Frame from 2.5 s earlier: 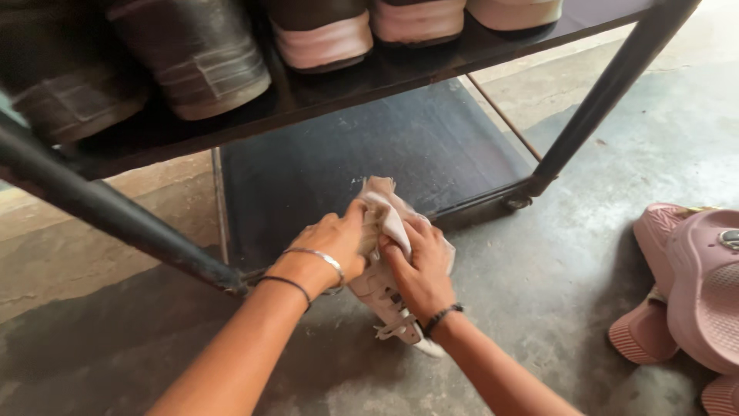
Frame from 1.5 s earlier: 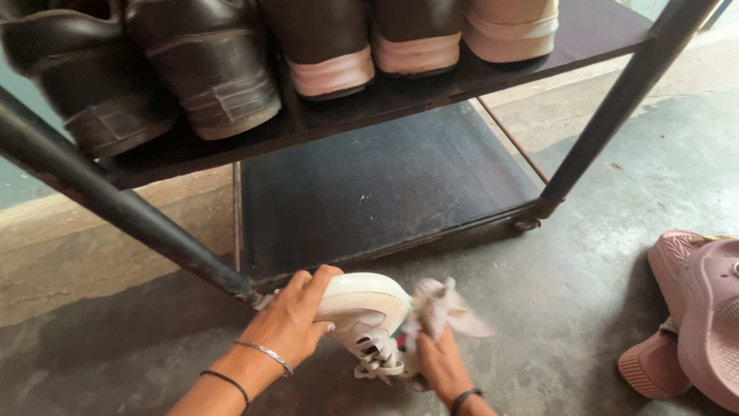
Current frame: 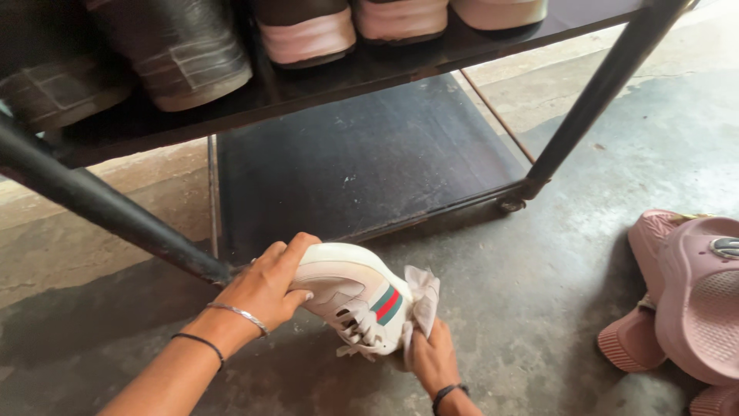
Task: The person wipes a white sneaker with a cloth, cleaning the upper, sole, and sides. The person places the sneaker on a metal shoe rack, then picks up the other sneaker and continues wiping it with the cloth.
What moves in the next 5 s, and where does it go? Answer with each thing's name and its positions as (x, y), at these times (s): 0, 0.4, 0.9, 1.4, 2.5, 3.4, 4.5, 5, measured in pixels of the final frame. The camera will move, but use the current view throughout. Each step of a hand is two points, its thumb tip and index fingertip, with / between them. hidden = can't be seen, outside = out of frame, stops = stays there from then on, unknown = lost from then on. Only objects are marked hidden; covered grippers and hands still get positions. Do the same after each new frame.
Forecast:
white sneaker: (352, 296) (346, 288) (399, 296) (374, 292) (358, 277) (370, 282) (388, 297) (379, 274)
pale cleaning cloth: (421, 298) (402, 291) (313, 231) (431, 284) (397, 236) (431, 266) (439, 282) (407, 211)
left hand: (309, 294)/(315, 241) (309, 294)/(312, 243) (318, 283)/(329, 253) (327, 291)/(333, 244) (325, 277)/(313, 233) (340, 277)/(325, 236) (345, 287)/(356, 242) (374, 236)/(381, 212)
right hand: (409, 321)/(406, 304) (396, 315)/(406, 286) (347, 274)/(354, 220) (423, 293)/(418, 281) (397, 288)/(403, 264) (406, 282)/(411, 266) (433, 293)/(425, 292) (396, 246)/(397, 222)

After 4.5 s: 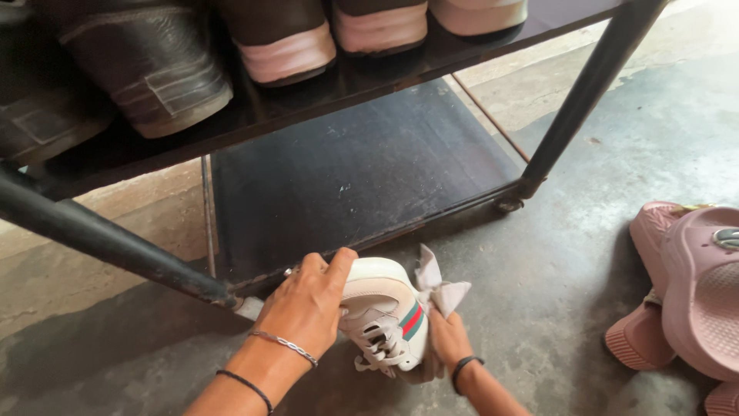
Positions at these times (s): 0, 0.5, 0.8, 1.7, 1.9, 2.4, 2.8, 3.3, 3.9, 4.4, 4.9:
white sneaker: (381, 312) (372, 288) (385, 279) (374, 290) (392, 284) (403, 285) (403, 283) (386, 280) (384, 280) (387, 292) (384, 293)
pale cleaning cloth: (438, 289) (397, 222) (392, 337) (397, 243) (421, 286) (432, 285) (391, 210) (434, 252) (443, 265) (449, 227) (443, 268)
left hand: (338, 303)/(346, 258) (365, 250)/(372, 224) (345, 236)/(350, 223) (375, 242)/(383, 227) (376, 248)/(387, 228) (394, 250)/(403, 229) (390, 217)/(407, 237) (354, 233)/(369, 238) (358, 238)/(347, 233) (355, 246)/(357, 237) (360, 253)/(350, 247)
right hand: (431, 301)/(423, 299) (388, 258)/(388, 233) (419, 349)/(406, 319) (397, 287)/(403, 245) (440, 311)/(424, 278) (441, 310)/(438, 278) (419, 277)/(417, 245) (413, 312)/(408, 265) (423, 326)/(422, 269) (444, 286)/(436, 247) (439, 307)/(442, 254)

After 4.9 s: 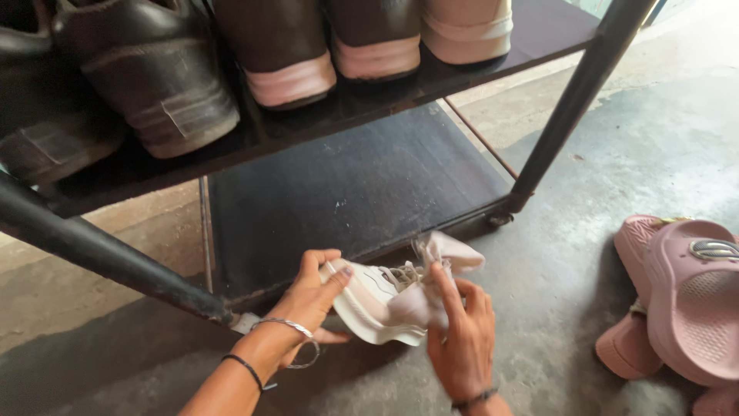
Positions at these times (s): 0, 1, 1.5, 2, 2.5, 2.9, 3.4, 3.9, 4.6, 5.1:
white sneaker: (375, 303) (376, 292) (364, 305) (390, 297) (398, 309) (392, 307) (383, 318) (377, 318) (375, 300) (385, 303)
pale cleaning cloth: (433, 277) (392, 265) (356, 227) (334, 254) (294, 276) (462, 321) (470, 307) (350, 258) (403, 253) (322, 305)
left hand: (352, 264)/(342, 258) (364, 317)/(356, 272) (358, 280)/(353, 233) (346, 266)/(347, 252) (323, 270)/(344, 275) (342, 267)/(355, 260) (313, 281)/(333, 271) (317, 280)/(337, 273) (306, 270)/(326, 267) (298, 271)/(318, 271)
right hand: (429, 315)/(431, 264) (405, 303)/(401, 274) (387, 297)/(374, 252) (360, 323)/(364, 280) (360, 361)/(352, 307) (444, 342)/(453, 312) (444, 322)/(455, 298) (383, 312)/(381, 272) (407, 314)/(411, 278) (362, 358)/(346, 318)

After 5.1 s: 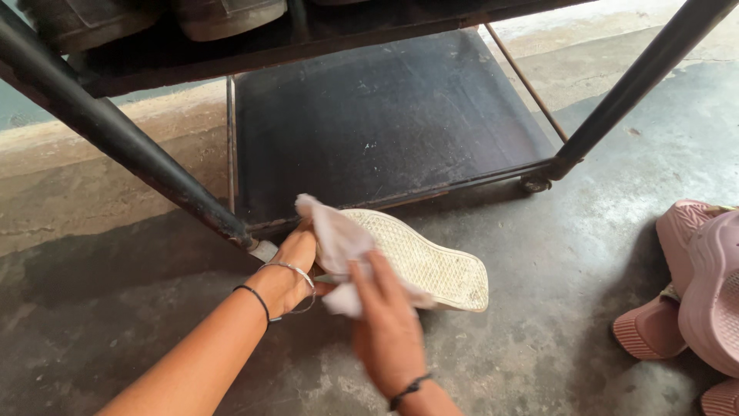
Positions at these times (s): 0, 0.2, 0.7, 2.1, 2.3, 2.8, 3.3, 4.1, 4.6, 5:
white sneaker: (406, 261) (392, 260) (396, 266) (403, 263) (417, 264) (395, 268) (413, 267) (427, 279) (425, 278) (403, 274)
pale cleaning cloth: (344, 252) (485, 265) (376, 216) (448, 232) (331, 206) (389, 213) (369, 253) (372, 228) (346, 229) (472, 261)
left hand: (323, 216)/(342, 220) (316, 221)/(340, 221) (326, 223)/(346, 219) (333, 212)/(358, 217) (306, 193)/(360, 217) (323, 214)/(357, 227) (338, 232)/(346, 218) (358, 249)/(362, 215) (341, 295)/(348, 265) (339, 293)/(367, 253)
right hand: (378, 310)/(367, 267) (466, 294)/(475, 267) (390, 277)/(401, 236) (442, 265)/(443, 232) (351, 259)/(347, 214) (395, 278)/(401, 247) (378, 315)/(382, 266) (385, 271)/(388, 235) (375, 292)/(374, 254) (455, 278)/(456, 275)

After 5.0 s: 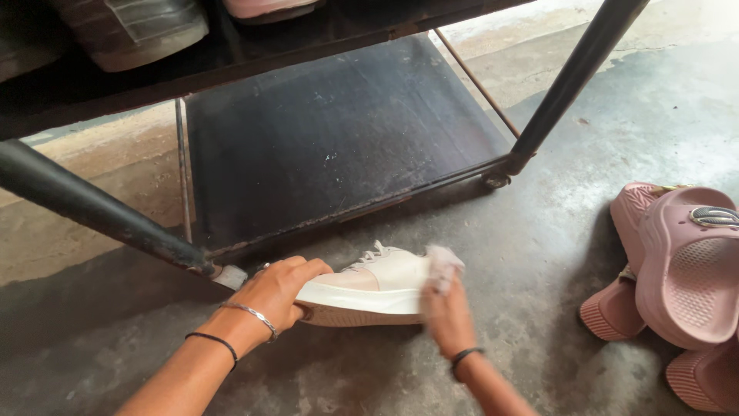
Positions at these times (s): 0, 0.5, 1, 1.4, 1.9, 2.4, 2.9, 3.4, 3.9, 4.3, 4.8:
white sneaker: (372, 288) (381, 291) (374, 292) (392, 287) (393, 289) (366, 295) (371, 294) (372, 284) (364, 293) (395, 289) (377, 291)
pale cleaning cloth: (442, 266) (456, 262) (435, 247) (338, 256) (343, 253) (388, 246) (451, 275) (449, 269) (417, 243) (326, 270) (461, 251)
left hand: (307, 315)/(332, 270) (300, 300)/(337, 282) (294, 305)/(330, 284) (301, 291)/(331, 266) (290, 303)/(325, 275) (287, 299)/(326, 278) (289, 307)/(327, 282) (298, 303)/(324, 274) (298, 319)/(310, 281) (286, 316)/(305, 284) (287, 309)/(311, 281)
right hand: (427, 285)/(428, 281) (444, 275)/(443, 257) (417, 280)/(424, 259) (347, 304)/(355, 259) (352, 303)/(364, 266) (380, 274)/(391, 248) (436, 285)/(446, 285) (430, 277)/(448, 270) (405, 265)/(405, 266) (340, 282)/(350, 266) (446, 266)/(443, 276)

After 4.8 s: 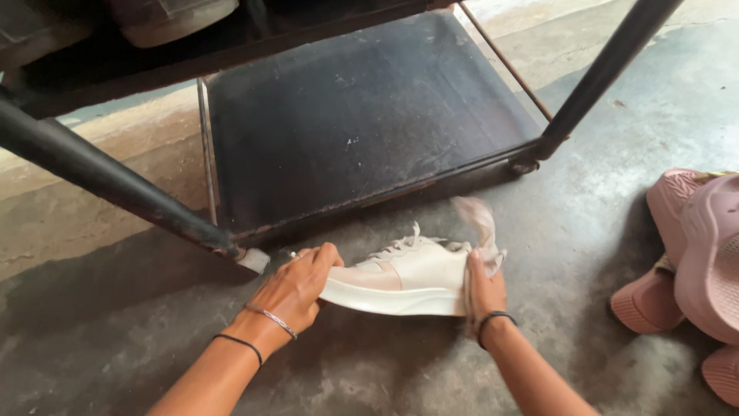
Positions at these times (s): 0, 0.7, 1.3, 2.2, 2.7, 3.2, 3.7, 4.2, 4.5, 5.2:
white sneaker: (398, 280) (391, 246) (408, 232) (413, 244) (402, 273) (399, 270) (408, 260) (389, 252) (373, 256) (345, 274)
pale cleaning cloth: (483, 240) (419, 192) (336, 200) (388, 218) (458, 231) (450, 260) (437, 222) (443, 280) (418, 280) (369, 249)
left hand: (306, 295)/(330, 268) (396, 290)/(355, 201) (378, 222)/(394, 215) (387, 204)/(404, 217) (363, 217)/(383, 219) (383, 211)/(415, 205) (375, 205)/(390, 207) (362, 203)/(381, 211) (330, 196)/(350, 202) (326, 194)/(344, 221)
right hand: (467, 255)/(463, 265) (417, 247)/(444, 194) (367, 260)/(373, 193) (395, 289)/(393, 221) (469, 225)/(464, 243) (372, 270)/(379, 189) (437, 197)/(425, 187) (374, 287)/(364, 220) (432, 249)/(420, 232) (378, 250)/(375, 213)

